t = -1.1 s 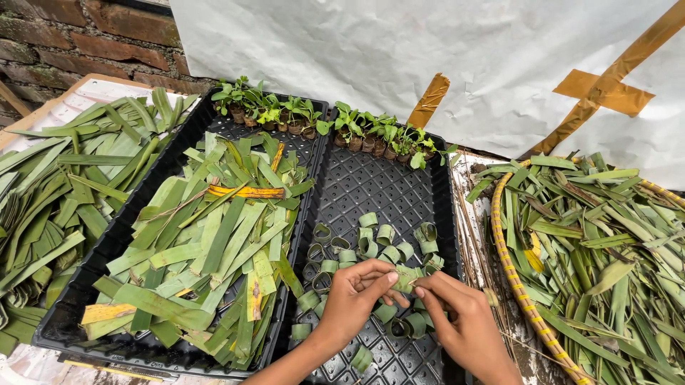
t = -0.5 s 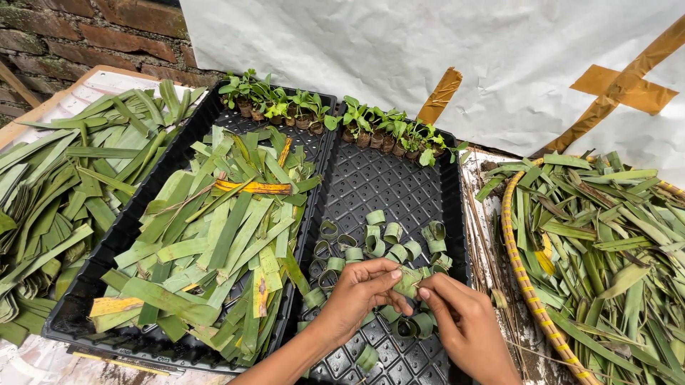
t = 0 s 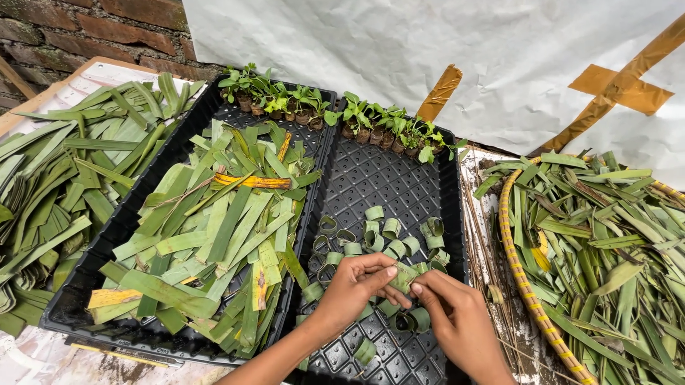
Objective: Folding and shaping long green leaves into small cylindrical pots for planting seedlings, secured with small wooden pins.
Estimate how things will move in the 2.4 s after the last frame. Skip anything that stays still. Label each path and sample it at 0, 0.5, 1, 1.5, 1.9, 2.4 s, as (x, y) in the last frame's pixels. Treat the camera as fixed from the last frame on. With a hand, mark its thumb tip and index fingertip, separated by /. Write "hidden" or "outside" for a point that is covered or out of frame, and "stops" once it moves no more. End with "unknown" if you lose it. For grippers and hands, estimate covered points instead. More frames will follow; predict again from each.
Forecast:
small rolled green leaf pot: (404, 278) (404, 278) (403, 277) (406, 279) (410, 273) (410, 264)
long thin wooden stick: (505, 343) (504, 340) (501, 334) (502, 312) (511, 314) hidden
left hand: (400, 271)/(403, 282) (398, 272)/(406, 286) (405, 284)/(401, 288) (405, 286)/(404, 294) (413, 284)/(405, 283) (403, 277)/(403, 273)
right hand: (415, 287)/(412, 297) (415, 288)/(410, 296) (415, 292)/(407, 295) (416, 302)/(412, 305) (430, 294)/(424, 296) (417, 280)/(421, 283)

